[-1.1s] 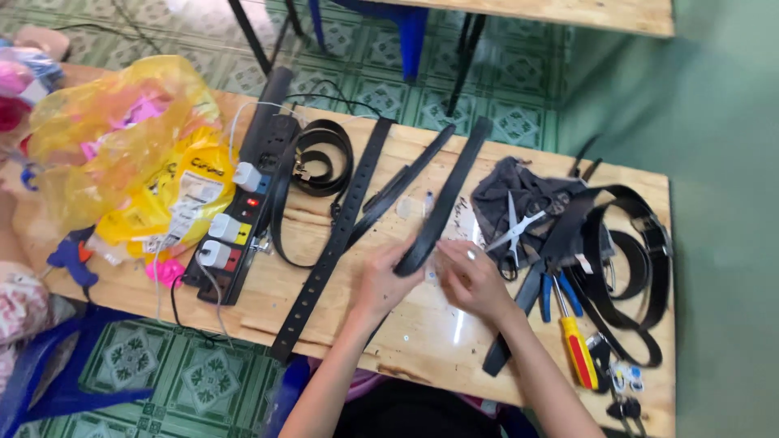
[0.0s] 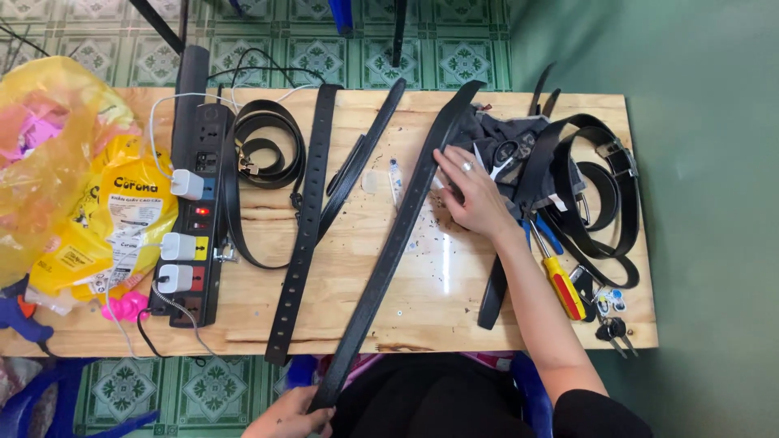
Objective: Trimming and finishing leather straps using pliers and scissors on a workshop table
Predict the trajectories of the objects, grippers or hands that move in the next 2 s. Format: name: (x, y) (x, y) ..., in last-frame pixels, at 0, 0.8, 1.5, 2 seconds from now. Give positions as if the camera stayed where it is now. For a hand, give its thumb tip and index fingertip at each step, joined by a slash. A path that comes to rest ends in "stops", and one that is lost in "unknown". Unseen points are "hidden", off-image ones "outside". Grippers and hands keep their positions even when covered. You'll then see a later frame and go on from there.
long black leather strap: (396, 243) (378, 251) (391, 213) (391, 213)
left hand: (332, 411)/(332, 416) outside (253, 405)/(249, 424) (319, 331)/(334, 336)
right hand: (445, 186)/(438, 152) (433, 203)/(415, 175) (488, 179)/(493, 181) (480, 207)/(482, 209)

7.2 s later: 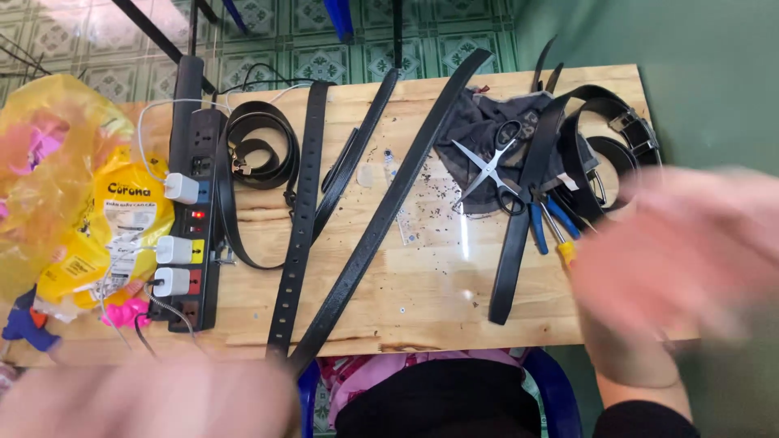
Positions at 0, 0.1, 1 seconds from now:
left hand: (181, 269)/(148, 308) (270, 238)/(253, 259) (385, 183)/(382, 185)
right hand: (706, 257)/(703, 268) (563, 201)/(556, 141) (449, 196)/(446, 186)

